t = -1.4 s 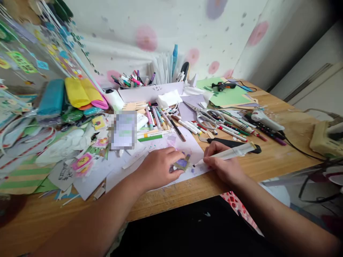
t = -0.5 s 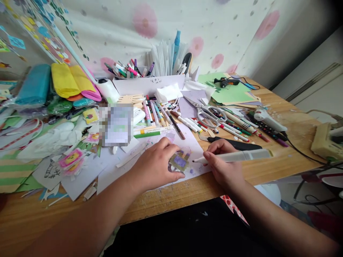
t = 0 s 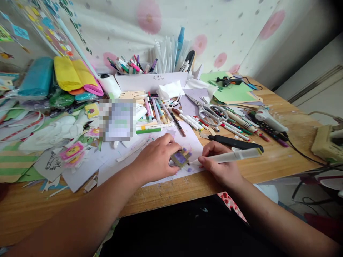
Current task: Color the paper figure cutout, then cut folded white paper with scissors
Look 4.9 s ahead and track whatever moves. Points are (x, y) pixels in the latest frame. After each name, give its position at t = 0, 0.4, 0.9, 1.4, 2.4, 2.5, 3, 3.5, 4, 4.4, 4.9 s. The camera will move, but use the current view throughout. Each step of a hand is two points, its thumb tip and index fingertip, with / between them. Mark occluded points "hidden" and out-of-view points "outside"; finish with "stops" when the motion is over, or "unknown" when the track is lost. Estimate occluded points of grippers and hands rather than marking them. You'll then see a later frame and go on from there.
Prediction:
thick white marker with olive end: (229, 156) (223, 165) (221, 164) (222, 164) (223, 163) (221, 165) (221, 164) (222, 163) (221, 161) (221, 161) (218, 159)
right hand: (198, 158)/(205, 160) (196, 168)/(201, 169) (195, 168)/(201, 169) (195, 167)/(201, 168) (195, 166)/(201, 166) (194, 168)/(200, 168) (195, 168)/(200, 169) (196, 167)/(201, 168) (195, 165)/(201, 166) stops

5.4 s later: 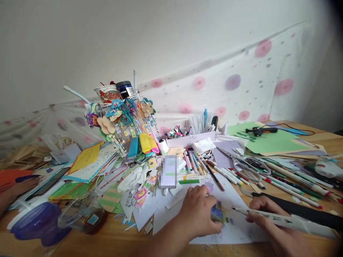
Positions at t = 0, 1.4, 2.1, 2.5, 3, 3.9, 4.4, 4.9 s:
paper figure cutout: (217, 213) (222, 214) (223, 216) stops
thick white marker with olive end: (284, 222) (260, 232) (261, 232) (261, 231) (261, 229) (261, 228) (260, 230) (267, 227)
left hand: (225, 233)/(215, 209) (214, 219)/(225, 211) stops
right hand: (250, 210)/(254, 218) (236, 233)/(239, 232) (235, 231)/(240, 233) (236, 231)/(241, 233) (236, 230)/(240, 231) (235, 229)/(242, 231) (235, 229)/(241, 231) (242, 230)/(246, 229)

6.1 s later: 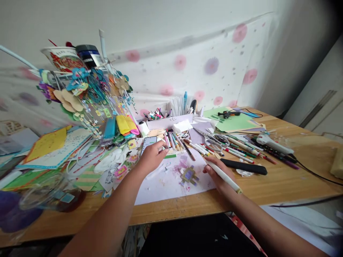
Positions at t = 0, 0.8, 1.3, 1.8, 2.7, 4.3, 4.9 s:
paper figure cutout: (188, 175) (188, 175) (188, 175) (188, 175) (188, 175) (113, 148) (172, 169)
thick white marker with olive end: (222, 175) (225, 177) hidden hidden (194, 167) (121, 125) (181, 151)
left hand: (168, 152)/(169, 152) (137, 141)/(137, 144) (17, 69)/(8, 77) unknown

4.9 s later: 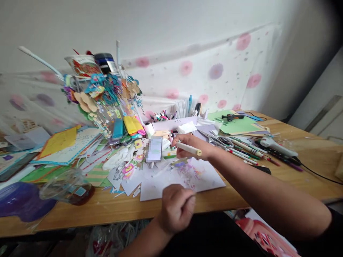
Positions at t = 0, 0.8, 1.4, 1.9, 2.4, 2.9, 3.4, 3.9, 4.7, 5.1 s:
paper figure cutout: (180, 165) (195, 179) stops
thick white marker with olive end: (188, 148) (211, 172) (220, 152) (218, 154) (215, 157) (219, 155) (219, 156) (218, 155) (219, 154) (219, 158)
left hand: (191, 198)/(197, 198) (193, 186)/(190, 175) (194, 186)/(189, 173) (192, 180)/(190, 171) (193, 170)/(194, 170) (194, 168)/(193, 167) (197, 171)/(195, 169) (193, 177)/(192, 167) (192, 166)/(193, 165) (190, 169)/(194, 156)
right hand: (178, 159)/(175, 147) (200, 172)/(197, 166) (205, 157)/(207, 156) (204, 158)/(209, 160) (204, 158)/(209, 160) (206, 157)/(212, 159) (207, 158)/(212, 160) (206, 158)/(211, 161) (207, 157)/(212, 160) (205, 166)/(207, 161)

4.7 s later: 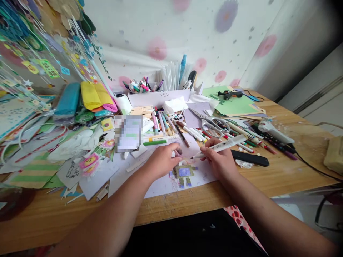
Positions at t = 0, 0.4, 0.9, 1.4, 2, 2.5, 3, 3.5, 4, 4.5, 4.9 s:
thick white marker with olive end: (221, 146) (230, 162) (217, 191) (172, 178) (70, 168) (67, 168) stops
left hand: (179, 157)/(180, 155) (176, 167)/(183, 148) (201, 213)/(192, 187) (150, 192)/(153, 188) (67, 175)/(67, 170) (177, 180)/(178, 164) (173, 177)/(176, 167) (173, 176)/(176, 165) (170, 171)/(173, 159) (154, 180)/(126, 176) (151, 178)/(152, 174)
right hand: (200, 147)/(205, 149) (200, 166)/(204, 158) (187, 210)/(189, 195) (198, 201)/(190, 174) (221, 164)/(218, 167) (233, 161)/(230, 164) (233, 156)/(228, 148) (238, 146)/(230, 144) (237, 141)/(235, 144) (219, 137)/(215, 138) (206, 137)/(201, 138)

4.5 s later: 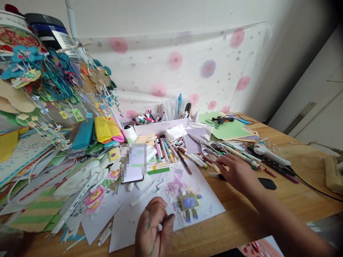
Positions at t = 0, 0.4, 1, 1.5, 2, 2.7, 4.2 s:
left hand: (163, 215)/(143, 211) (160, 212)/(163, 207) (176, 210)/(169, 180) (163, 199)/(165, 185) (155, 193)/(161, 184) (156, 189)/(153, 181) (181, 210)/(180, 200)
right hand: (220, 163)/(217, 164) (208, 164)/(204, 165) (224, 158)/(220, 157) (160, 157)/(160, 152) unknown

